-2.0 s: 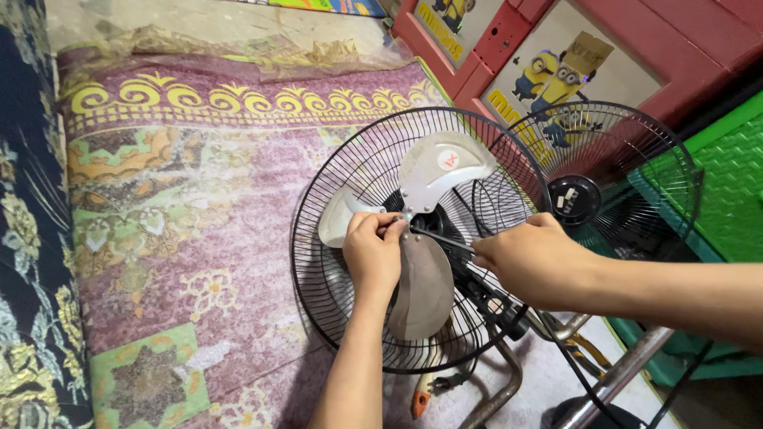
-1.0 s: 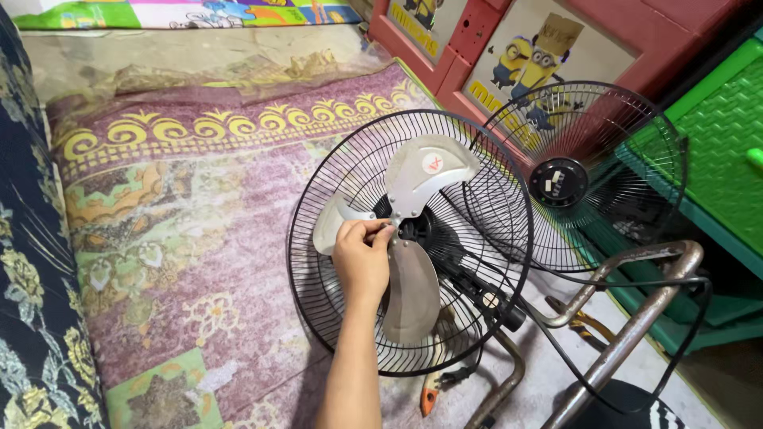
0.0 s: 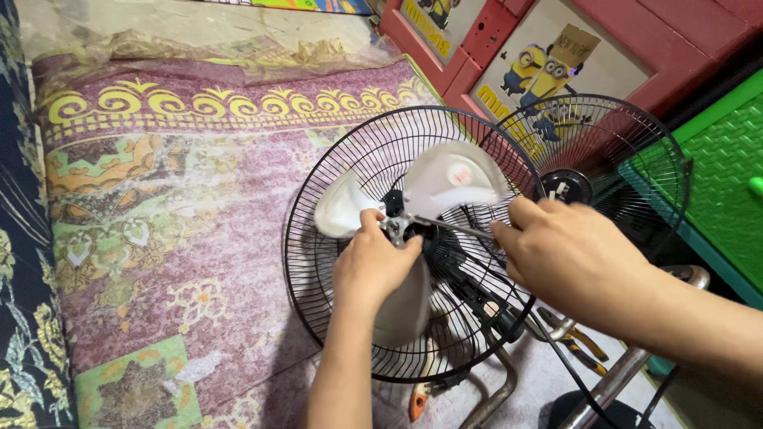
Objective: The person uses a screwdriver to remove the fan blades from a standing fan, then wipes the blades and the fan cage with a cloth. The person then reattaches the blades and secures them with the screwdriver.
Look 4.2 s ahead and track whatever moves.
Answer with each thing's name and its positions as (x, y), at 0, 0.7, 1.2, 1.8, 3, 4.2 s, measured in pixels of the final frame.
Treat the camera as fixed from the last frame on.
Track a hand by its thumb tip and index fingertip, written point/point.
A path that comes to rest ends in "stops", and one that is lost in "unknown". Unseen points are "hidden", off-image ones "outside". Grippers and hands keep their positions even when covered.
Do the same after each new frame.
yellow-handled screwdriver: (495, 238) (482, 260) (490, 256) (493, 243) (498, 245) (494, 229)
left hand: (416, 240)/(376, 216) (436, 245)/(372, 209) (410, 245)/(389, 206) (409, 254)/(390, 212) (403, 247)/(395, 215) (401, 242)/(393, 214)
right hand: (508, 261)/(503, 236) (497, 304)/(484, 257) (499, 285)/(486, 248) (509, 271)/(482, 230) (518, 271)/(491, 235) (558, 250)/(496, 222)

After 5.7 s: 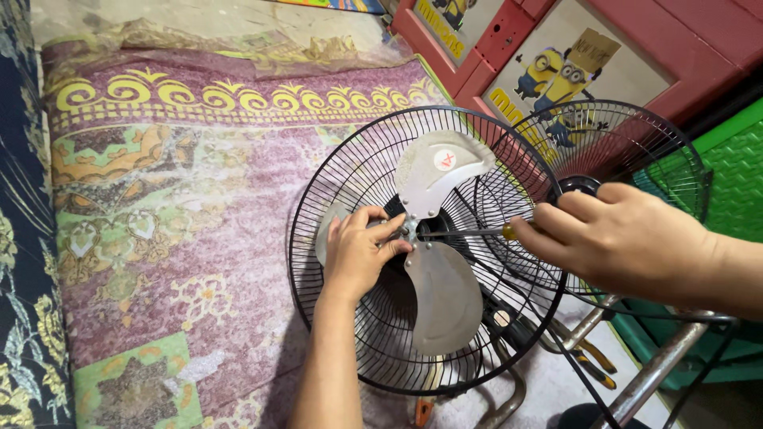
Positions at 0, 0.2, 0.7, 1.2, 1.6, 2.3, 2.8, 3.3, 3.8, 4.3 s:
yellow-handled screwdriver: (507, 231) (506, 235) (507, 221) (502, 220) (507, 221) (505, 219) (504, 220) (504, 225) (529, 212) (520, 215)
left hand: (408, 246)/(403, 220) (409, 244)/(402, 217) (409, 244)/(403, 217) (408, 244)/(402, 217) (409, 243)/(402, 216) (408, 247)/(404, 216) (409, 247)/(405, 215) (408, 245)/(402, 212) (411, 231)/(375, 257) (423, 262)/(407, 268)
right hand: (578, 250)/(515, 222) (565, 256)/(514, 226) (520, 239)/(526, 216) (514, 246)/(525, 218) (509, 238)/(523, 229) (565, 223)/(505, 200) (524, 237)/(520, 219) (504, 230)/(524, 229) (538, 234)/(539, 208) (525, 234)/(522, 207)

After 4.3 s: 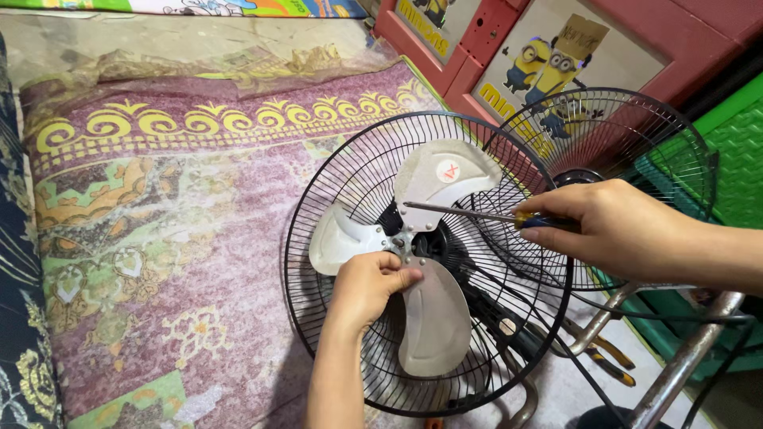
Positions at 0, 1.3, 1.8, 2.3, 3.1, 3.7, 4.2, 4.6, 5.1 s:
three-blade metal fan propeller: (402, 243) (407, 243) (404, 240) (400, 238) (395, 241) (393, 241) (390, 236) (385, 244) (387, 244)
yellow-handled screwdriver: (515, 219) (514, 233) (512, 229) (450, 196) (448, 232) (448, 238) (450, 242) (444, 258) (439, 258)
left hand: (421, 274)/(406, 280) (423, 268)/(400, 230) (408, 262)/(398, 228) (383, 285)/(363, 230) (378, 282)/(369, 227) (374, 282)/(365, 230) (369, 278)/(360, 220) (371, 284)/(359, 229) (372, 285)/(361, 229)
right hand: (521, 239)/(517, 210) (522, 253)/(509, 214) (522, 252)/(509, 212) (451, 242)/(471, 221) (449, 278)/(449, 244) (450, 282)/(460, 258) (454, 289)/(461, 265) (448, 300)/(451, 273) (446, 297)/(443, 269)

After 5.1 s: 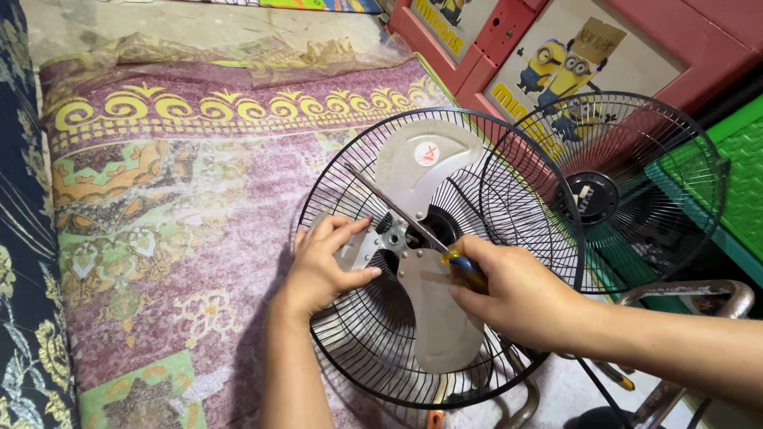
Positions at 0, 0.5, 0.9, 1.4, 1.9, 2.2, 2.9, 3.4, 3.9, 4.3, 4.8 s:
three-blade metal fan propeller: (395, 237) (392, 237) (394, 234) (407, 232) (394, 234) (395, 236) (398, 233) (417, 227) (359, 207) (410, 325) (443, 381)
yellow-handled screwdriver: (447, 253) (441, 249) (448, 245) (455, 238) (514, 195) (526, 223) (526, 254) (536, 218) (592, 241) (610, 415) outside
left hand: (377, 278)/(367, 222) (376, 275)/(366, 223) (386, 258)/(384, 228) (400, 248)/(398, 227) (396, 256)/(387, 219) (399, 258)/(391, 221) (402, 229)/(399, 234) (421, 219)/(418, 230) (359, 206)/(379, 214) (398, 294)/(423, 340) (464, 366)/(449, 366)
right hand: (453, 293)/(451, 264) (443, 292)/(450, 272) (446, 284)/(451, 263) (453, 276)/(470, 257) (527, 211)/(520, 176) (539, 233)/(539, 249) (540, 271)/(529, 247) (554, 236)/(533, 200) (607, 253)/(585, 234) outside/(583, 398) outside/(616, 419)

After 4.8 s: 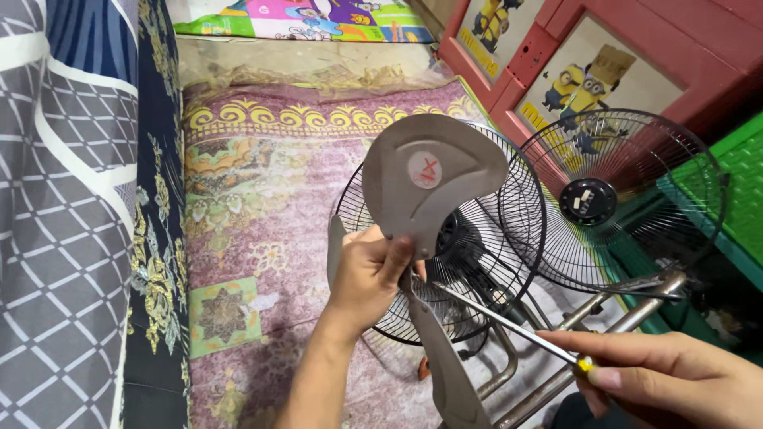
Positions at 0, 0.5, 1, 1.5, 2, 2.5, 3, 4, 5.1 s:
three-blade metal fan propeller: (405, 267) (403, 269) (406, 274) (404, 282) (408, 272) (411, 268) (410, 261) (424, 272) (400, 210)
yellow-handled screwdriver: (578, 361) (563, 353) (550, 350) (507, 310) (536, 327) (526, 330) (539, 299) (474, 274) (531, 228)
small metal screw: hidden hidden hidden (429, 293) (428, 283) (426, 276) (423, 270) hidden hidden
left hand: (408, 243)/(418, 272) (424, 250)/(416, 273) (438, 263)/(404, 281) (439, 264)/(403, 274) (435, 243)/(404, 270) (437, 240)/(407, 269) (427, 232)/(419, 267) (454, 251)/(420, 271) (403, 188)/(401, 210)
right hand: (607, 380)/(558, 345) (581, 372)/(550, 338) (561, 346)/(527, 321) (554, 343)/(508, 292) (533, 353)/(501, 325) (518, 323)/(507, 341) (576, 328)/(525, 271) (444, 280)/(444, 287) (492, 235)/(496, 241)

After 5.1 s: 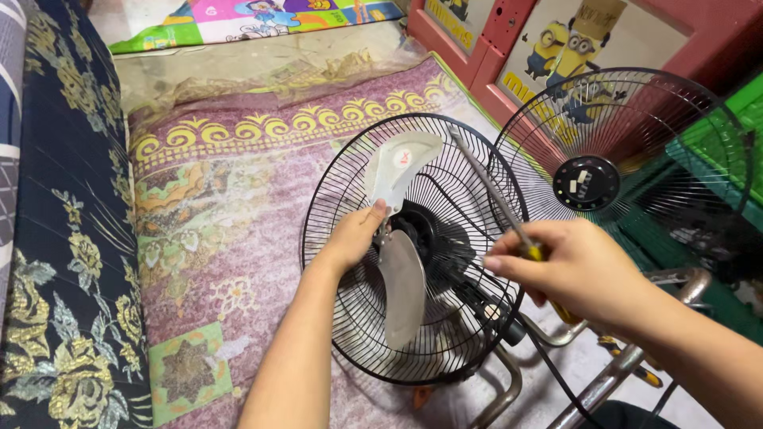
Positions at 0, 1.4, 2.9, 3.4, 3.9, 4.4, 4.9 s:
three-blade metal fan propeller: (384, 224) (385, 233) (358, 246) (352, 252) (342, 252) (342, 257) (315, 270)
yellow-handled screwdriver: (528, 245) (444, 167) (615, 235) (546, 160) (512, 167) stops
left hand: (382, 201)/(386, 222) (373, 231)/(387, 257) (346, 239)/(368, 251) (335, 247)/(365, 261) (337, 236)/(352, 247) (322, 252)/(351, 271) (306, 275)/(328, 267)
right hand: (482, 260)/(490, 263) (438, 179)/(448, 174) (598, 219)/(561, 218) (527, 164)/(518, 167) (497, 177)/(497, 168) stops

